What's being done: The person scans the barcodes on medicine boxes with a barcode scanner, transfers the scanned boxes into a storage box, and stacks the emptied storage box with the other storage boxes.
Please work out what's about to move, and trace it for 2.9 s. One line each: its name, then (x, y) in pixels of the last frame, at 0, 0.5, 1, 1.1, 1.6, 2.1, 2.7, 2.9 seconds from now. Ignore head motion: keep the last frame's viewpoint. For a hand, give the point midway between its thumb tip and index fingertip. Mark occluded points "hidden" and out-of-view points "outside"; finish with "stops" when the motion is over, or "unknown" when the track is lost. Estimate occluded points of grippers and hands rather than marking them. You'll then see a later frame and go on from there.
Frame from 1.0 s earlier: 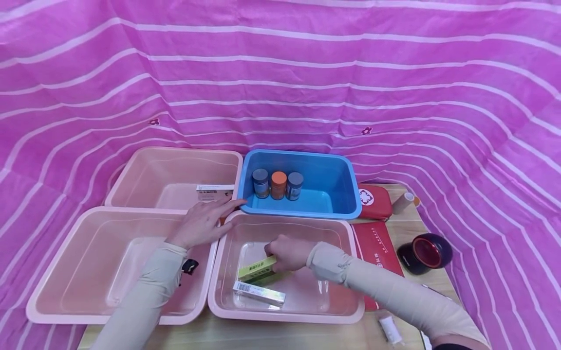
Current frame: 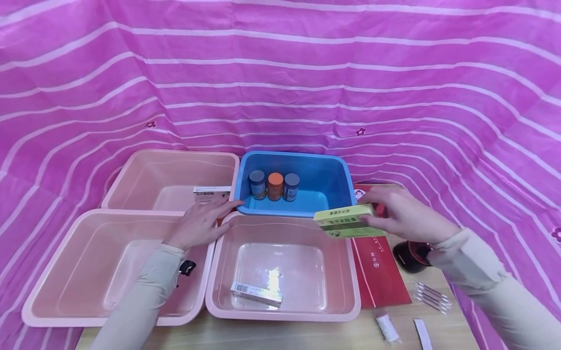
yellow-green medicine box: (348, 221) (398, 235) (398, 252) (399, 253) (398, 252) (394, 243) (345, 208) (308, 193)
right hand: (357, 218) (411, 233) (406, 254) (406, 255) (405, 255) (405, 246) (357, 209) (327, 195)

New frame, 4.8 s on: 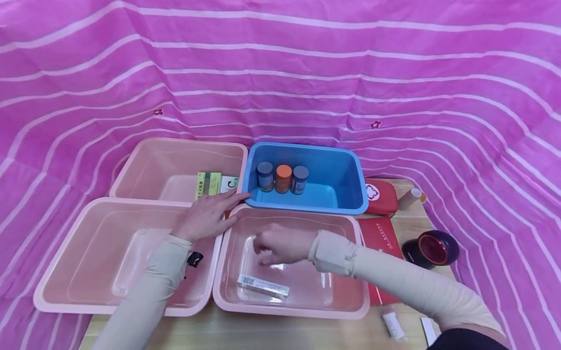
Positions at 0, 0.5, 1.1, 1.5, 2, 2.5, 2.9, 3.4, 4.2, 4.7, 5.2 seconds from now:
white medicine box with barcode and green picture: (263, 287) (263, 287) (258, 285) (287, 269) (331, 238) (392, 228) (410, 237) (422, 253) (412, 245) (378, 202) (290, 166)
right hand: (249, 261) (281, 301) (275, 285) (281, 257) (328, 221) (400, 208) (424, 235) (433, 252) (426, 241) (391, 199) (307, 158)

